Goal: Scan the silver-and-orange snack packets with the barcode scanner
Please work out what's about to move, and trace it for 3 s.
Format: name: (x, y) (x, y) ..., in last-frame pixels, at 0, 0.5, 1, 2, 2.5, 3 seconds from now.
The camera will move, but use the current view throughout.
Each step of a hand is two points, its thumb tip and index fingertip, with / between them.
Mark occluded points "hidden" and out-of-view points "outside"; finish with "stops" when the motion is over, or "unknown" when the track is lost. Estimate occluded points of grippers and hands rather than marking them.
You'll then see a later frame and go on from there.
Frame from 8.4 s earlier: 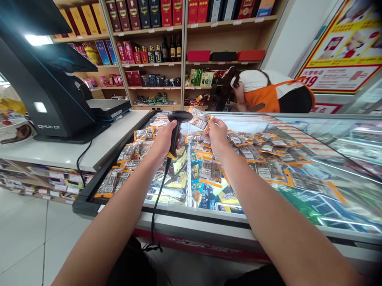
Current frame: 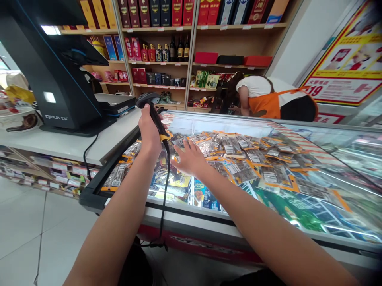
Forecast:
black corded barcode scanner: (154, 114) (148, 112) (154, 113) (183, 124) (177, 116) (170, 108)
left hand: (146, 101)/(155, 111) (140, 101)/(150, 110) (145, 100)/(159, 113) (183, 114)/(187, 127) unknown
right hand: (168, 159)/(175, 144) (184, 141)/(190, 137) (167, 139)/(167, 136) (203, 129)/(200, 125) unknown

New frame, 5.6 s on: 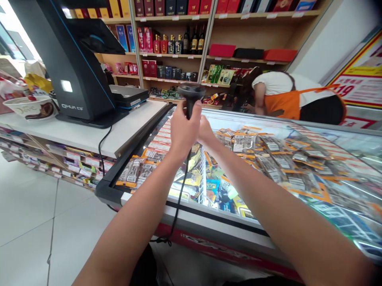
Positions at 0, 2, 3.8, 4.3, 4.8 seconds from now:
black corded barcode scanner: (190, 99) (202, 99) (212, 96) (209, 111) (223, 125)
silver-and-orange snack packet: hidden hidden hidden (214, 131) (227, 136)
left hand: (203, 99)/(197, 105) (210, 104)/(205, 108) (217, 100)/(216, 112) (215, 102)/(213, 118) (227, 122)/(221, 136)
right hand: (189, 122)/(198, 116) (195, 137)/(200, 128) unknown

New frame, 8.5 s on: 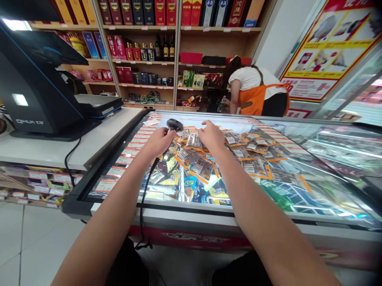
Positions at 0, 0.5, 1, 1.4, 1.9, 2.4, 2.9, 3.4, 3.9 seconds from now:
black corded barcode scanner: (173, 127) (165, 140) (165, 149) (164, 144) (176, 135) (214, 128) (213, 133) (204, 147) (203, 147)
silver-and-orange snack packet: hidden hidden hidden hidden hidden (188, 147) (176, 131) (160, 124) (157, 124)
left hand: (175, 132)/(173, 140) (172, 147)/(161, 142) (169, 124)/(147, 90) (151, 115)/(137, 96) (149, 122)/(149, 117) (188, 146)/(179, 145) (175, 133)/(172, 131) (162, 128)/(160, 124) (156, 127)/(156, 125)
right hand: (201, 130)/(201, 125) (196, 135)/(195, 121) (192, 115)/(208, 88) (155, 150)/(175, 153) (176, 139)/(178, 135) (214, 125)/(204, 123) (205, 136)/(201, 139) (194, 144)/(195, 150) (192, 147)/(196, 152)

